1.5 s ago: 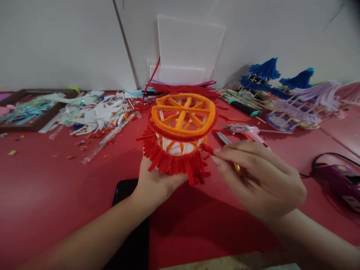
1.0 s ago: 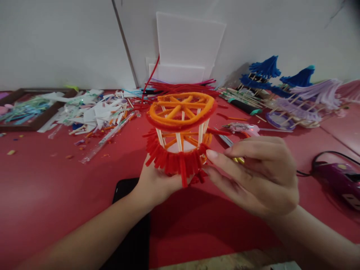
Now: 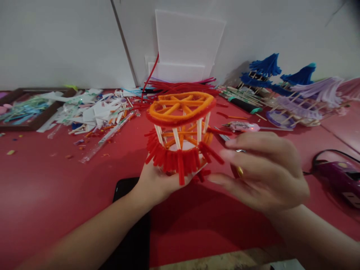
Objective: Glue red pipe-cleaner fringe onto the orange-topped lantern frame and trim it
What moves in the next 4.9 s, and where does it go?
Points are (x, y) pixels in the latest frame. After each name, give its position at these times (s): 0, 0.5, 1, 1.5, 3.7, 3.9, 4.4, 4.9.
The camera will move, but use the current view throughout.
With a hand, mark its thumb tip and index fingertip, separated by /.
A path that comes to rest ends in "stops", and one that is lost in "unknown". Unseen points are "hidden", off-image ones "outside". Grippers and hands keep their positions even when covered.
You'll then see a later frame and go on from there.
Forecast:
orange-topped lantern frame with red fringe: (180, 133) (159, 126) (176, 130) (177, 132) (177, 131) (178, 132) stops
left hand: (199, 170)/(197, 150) (185, 151)/(179, 138) (192, 168)/(184, 146) (195, 171)/(186, 144) (195, 168)/(187, 153) (199, 176)/(189, 158) (194, 176)/(183, 152) (194, 176)/(184, 152)
right hand: (216, 163)/(221, 155) (215, 150)/(212, 157) (215, 166)/(211, 163) (211, 164)/(204, 159) (206, 159)/(218, 173) (205, 159)/(215, 172) (204, 163)/(213, 172) (210, 158)/(215, 168)

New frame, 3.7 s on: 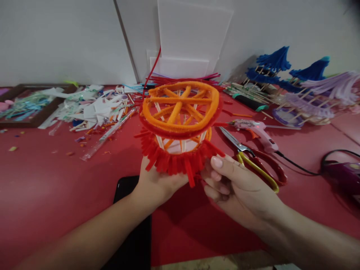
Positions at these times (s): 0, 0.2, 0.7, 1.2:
left hand: (199, 168)/(190, 152) (204, 176)/(193, 157) (197, 176)/(186, 151) (197, 176)/(187, 151)

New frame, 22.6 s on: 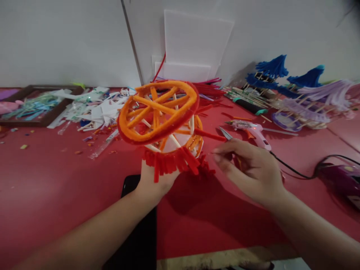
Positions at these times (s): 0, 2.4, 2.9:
right hand: (217, 157)/(214, 157) (214, 175)/(229, 160) (214, 173)/(228, 159)

